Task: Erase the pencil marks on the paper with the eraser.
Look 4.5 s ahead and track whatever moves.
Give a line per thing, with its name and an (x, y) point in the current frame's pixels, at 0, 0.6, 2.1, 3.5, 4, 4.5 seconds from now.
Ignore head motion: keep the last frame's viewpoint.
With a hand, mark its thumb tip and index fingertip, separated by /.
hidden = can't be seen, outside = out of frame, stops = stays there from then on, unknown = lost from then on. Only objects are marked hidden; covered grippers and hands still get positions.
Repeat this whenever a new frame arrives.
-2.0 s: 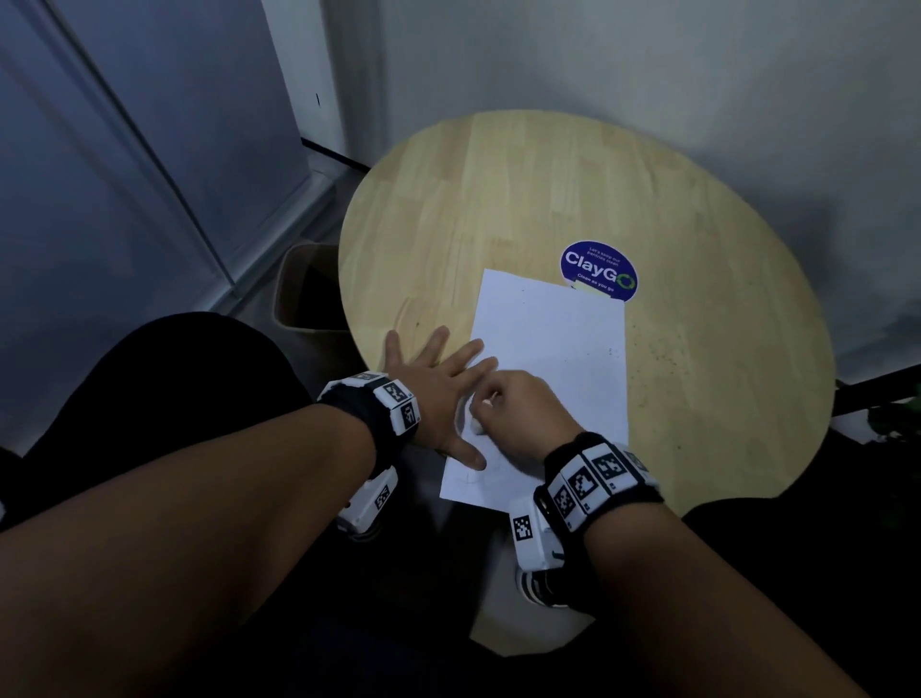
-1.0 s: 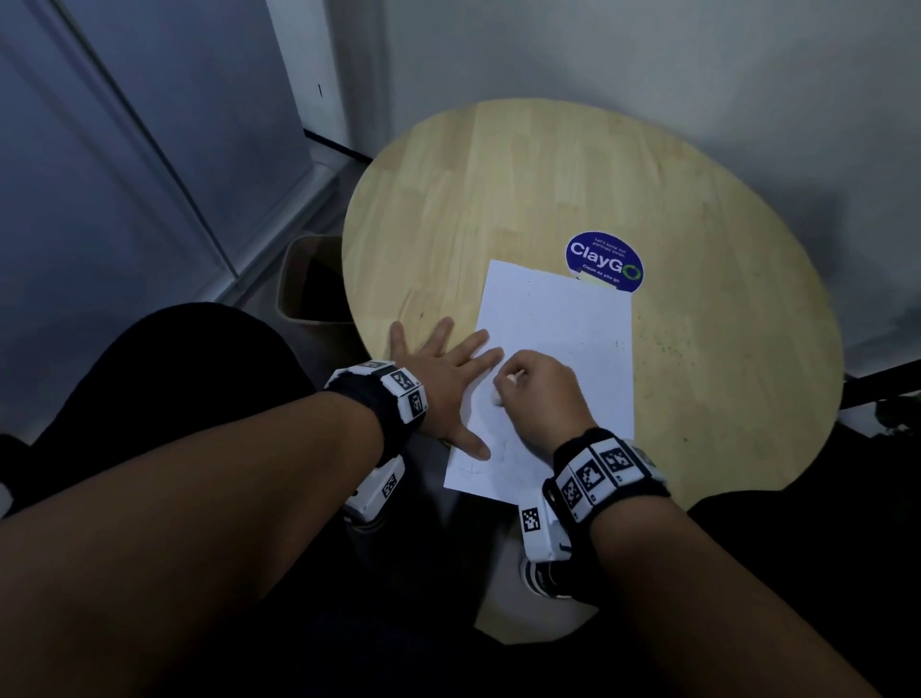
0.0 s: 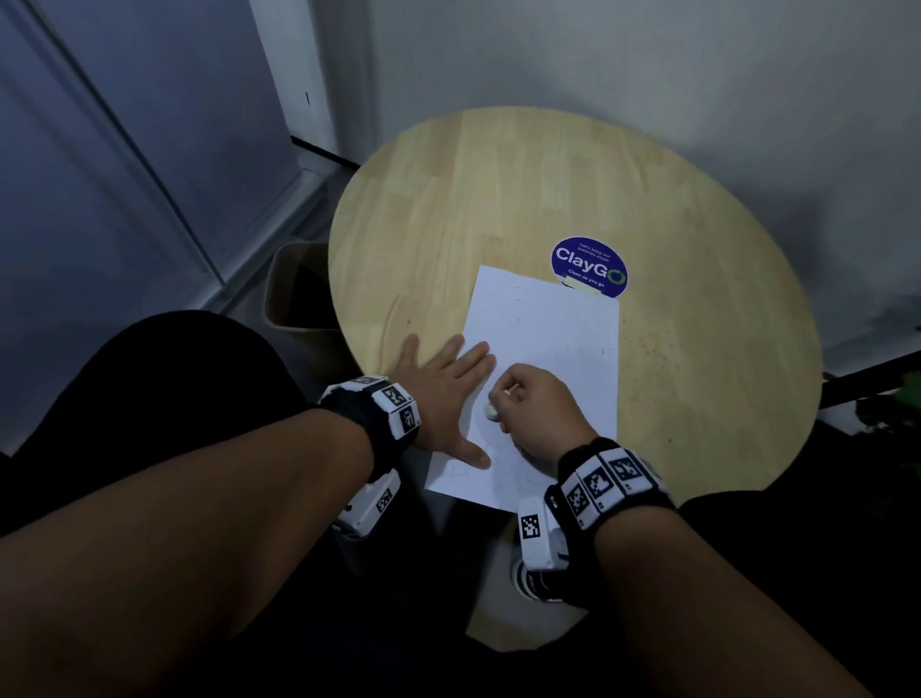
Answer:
small white eraser: (492, 412) (491, 406) (499, 446) (503, 390) (492, 395) (498, 388)
left hand: (492, 461)/(489, 353) (490, 466)/(488, 353) (488, 467)/(498, 360) (445, 469)/(466, 347) (456, 459)/(467, 346) (453, 463)/(466, 346)
right hand: (500, 392)/(496, 401) (497, 385)/(494, 396) (502, 424)/(501, 438) (500, 389)/(502, 391) (488, 397)/(494, 398) (498, 381)/(500, 382)

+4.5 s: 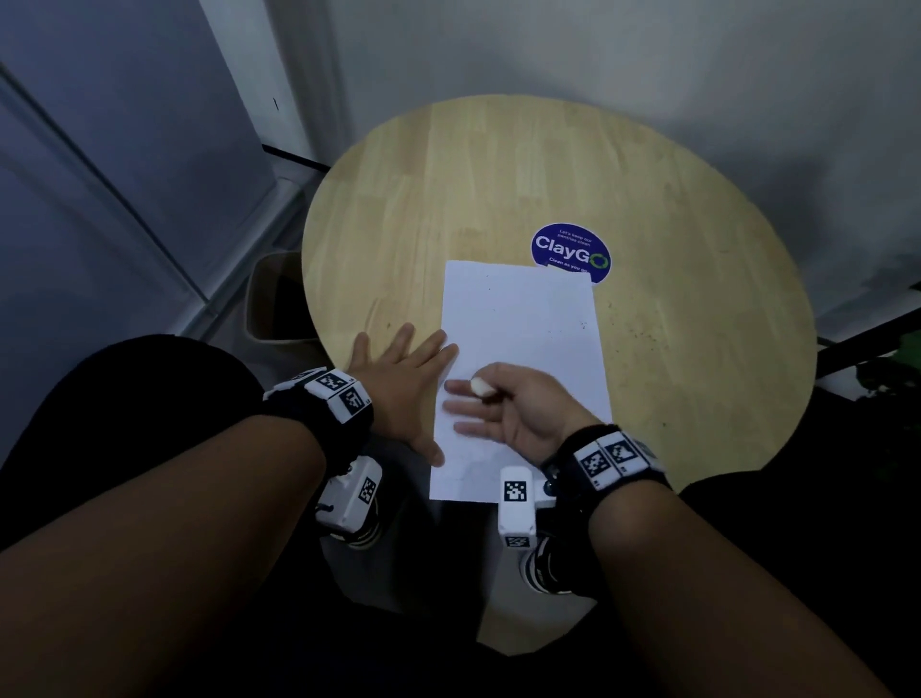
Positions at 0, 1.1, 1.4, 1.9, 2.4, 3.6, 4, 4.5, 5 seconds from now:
small white eraser: (482, 386) (456, 432) (456, 437) (453, 416) (450, 424) (464, 398) (466, 405) (471, 407) (476, 413)
white sheet of paper: (521, 376) (522, 362) (522, 363) (523, 364) (522, 364) (517, 352) stops
left hand: (443, 465)/(449, 345) (463, 379)/(450, 321) (462, 378)/(451, 322) (461, 375)/(453, 321) (463, 377)/(452, 322) (470, 459)/(465, 349) (471, 459)/(465, 351) (469, 463)/(468, 350) (483, 444)/(470, 352)
right hand: (482, 379)/(483, 380) (463, 418)/(461, 428) (460, 425)/(458, 433) (458, 406)/(455, 418) (455, 412)/(451, 425) (468, 384)/(467, 391) (473, 393)/(466, 406) (479, 391)/(469, 402) (480, 397)/(473, 409)

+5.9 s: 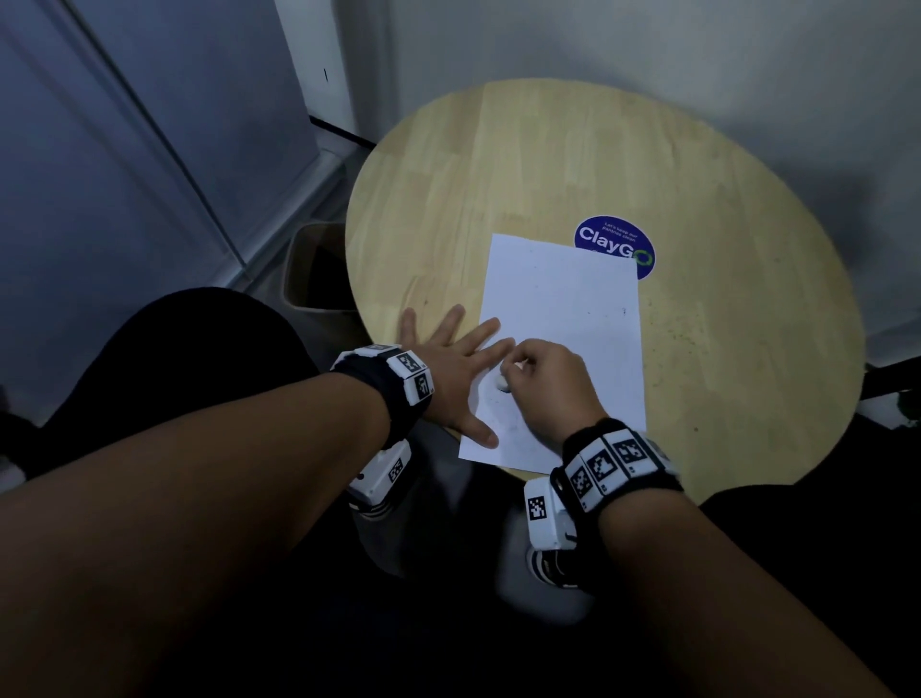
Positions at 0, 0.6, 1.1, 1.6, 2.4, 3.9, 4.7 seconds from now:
small white eraser: (504, 383) (493, 377) (478, 408) (544, 375) (515, 388) (516, 403) (516, 417)
right hand: (510, 365)/(504, 374) (499, 360)/(493, 370) (482, 390)/(475, 400) (555, 359)/(549, 372) (519, 371)/(513, 383) (525, 385)/(515, 397) (524, 398)/(516, 411)

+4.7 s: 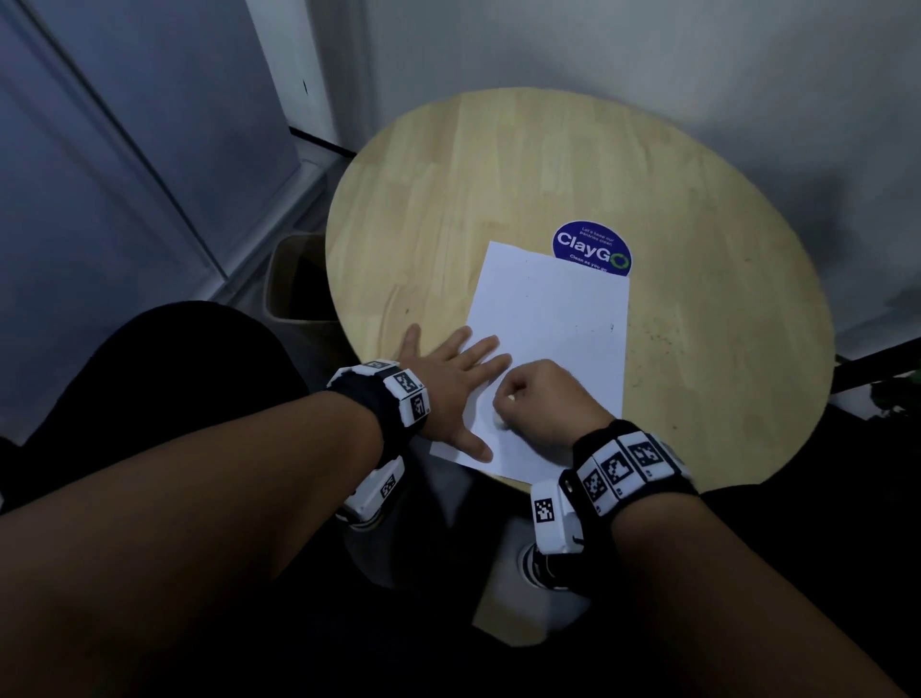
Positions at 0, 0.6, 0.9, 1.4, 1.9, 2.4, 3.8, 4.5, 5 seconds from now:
small white eraser: (501, 420) (510, 390) (499, 391) (510, 389) (512, 387) (494, 425) (516, 394) (503, 416) (516, 397)
left hand: (493, 457)/(504, 353) (493, 455)/(505, 351) (493, 455)/(505, 351) (495, 453)/(505, 351) (513, 444)/(514, 348) (512, 450)/(514, 350) stops
right hand: (508, 402)/(501, 414) (510, 372)/(505, 384) (506, 374)/(497, 386) (513, 372)/(508, 386) (517, 370)/(515, 380) (505, 404)/(497, 421) (521, 375)/(514, 391) (512, 400)/(504, 413) (524, 380)/(517, 393)

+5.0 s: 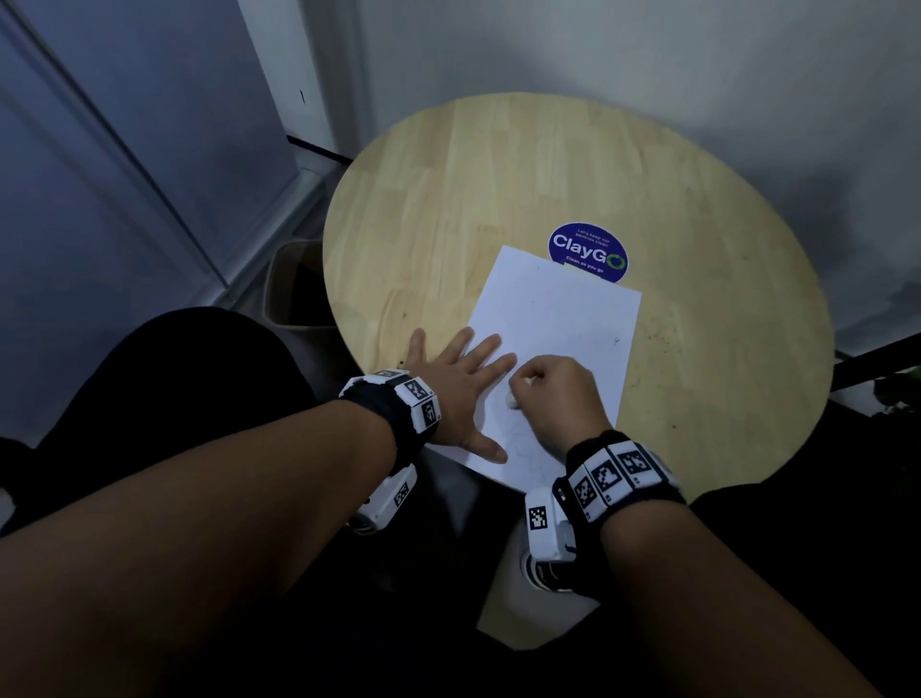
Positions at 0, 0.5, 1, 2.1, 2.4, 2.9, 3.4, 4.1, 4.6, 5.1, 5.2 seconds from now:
small white eraser: (512, 400) (501, 431) (516, 396) (510, 424) (516, 426) (512, 426) (534, 398) (595, 342) (529, 344) (504, 366) (508, 364)
white sheet of paper: (543, 367) (542, 370) (543, 367) (541, 369) (541, 371) (541, 369) (535, 361) (524, 349) (528, 341) stops
left hand: (506, 456)/(510, 353) (503, 460)/(507, 356) (506, 457)/(510, 353) (504, 459)/(508, 354) (503, 459)/(509, 354) (504, 457)/(508, 352) (503, 438)/(503, 347) (450, 351)/(473, 329) stops
right hand: (520, 383)/(513, 396) (510, 415)/(501, 426) (524, 378)/(516, 392) (517, 409)/(509, 421) (522, 407)/(513, 421) (520, 408)/(511, 421) (542, 382)/(533, 394) (587, 345)/(582, 339) (531, 349)/(527, 344) (500, 366)/(503, 366) (504, 366)/(507, 365)

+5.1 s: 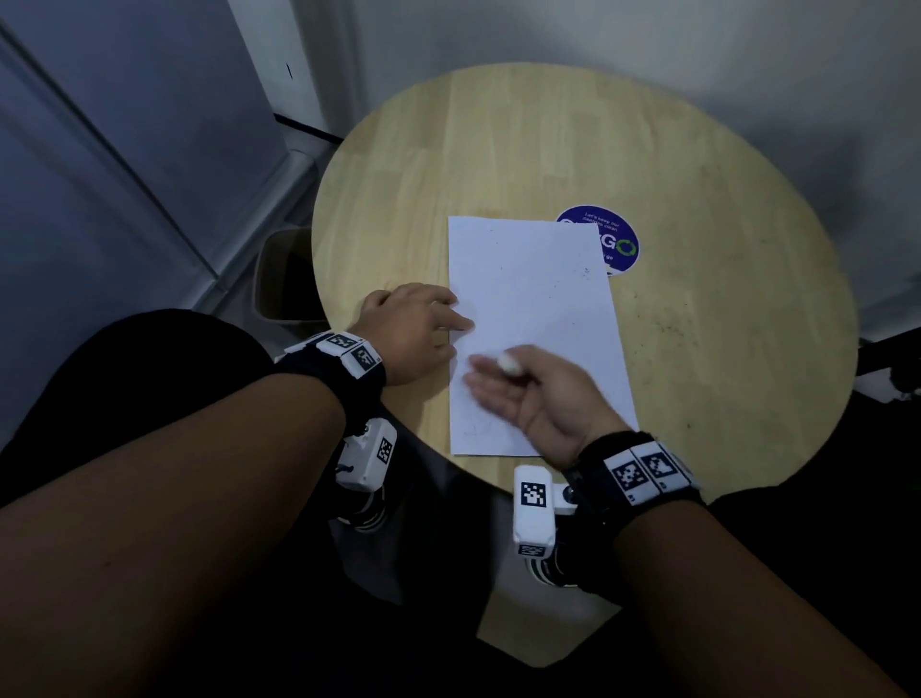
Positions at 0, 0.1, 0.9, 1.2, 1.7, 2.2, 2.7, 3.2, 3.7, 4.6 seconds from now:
small white eraser: (509, 364) (513, 362) (611, 344) (553, 365) (532, 385) (514, 414) (514, 412) (544, 386) (529, 396) (518, 429)
white sheet of paper: (534, 332) (536, 331) (529, 334) (508, 349) (510, 349) (510, 350) (511, 351) (506, 353) (509, 352) (511, 347)
left hand: (454, 342)/(472, 317) (454, 342)/(471, 317) (467, 354)/(481, 322) (521, 436)/(521, 339) (522, 445)/(525, 340) (519, 450)/(522, 341) (513, 452)/(520, 344) (524, 448)/(526, 348) (521, 456)/(526, 347) (518, 452)/(526, 352)
right hand: (504, 364)/(508, 365) (509, 364)/(512, 363) (617, 347)/(608, 345) (561, 356)/(555, 367) (536, 369)/(533, 379) (522, 397)/(516, 405) (521, 398)/(514, 408) (555, 371)/(551, 383) (532, 379)/(527, 391) (522, 411)/(518, 419)

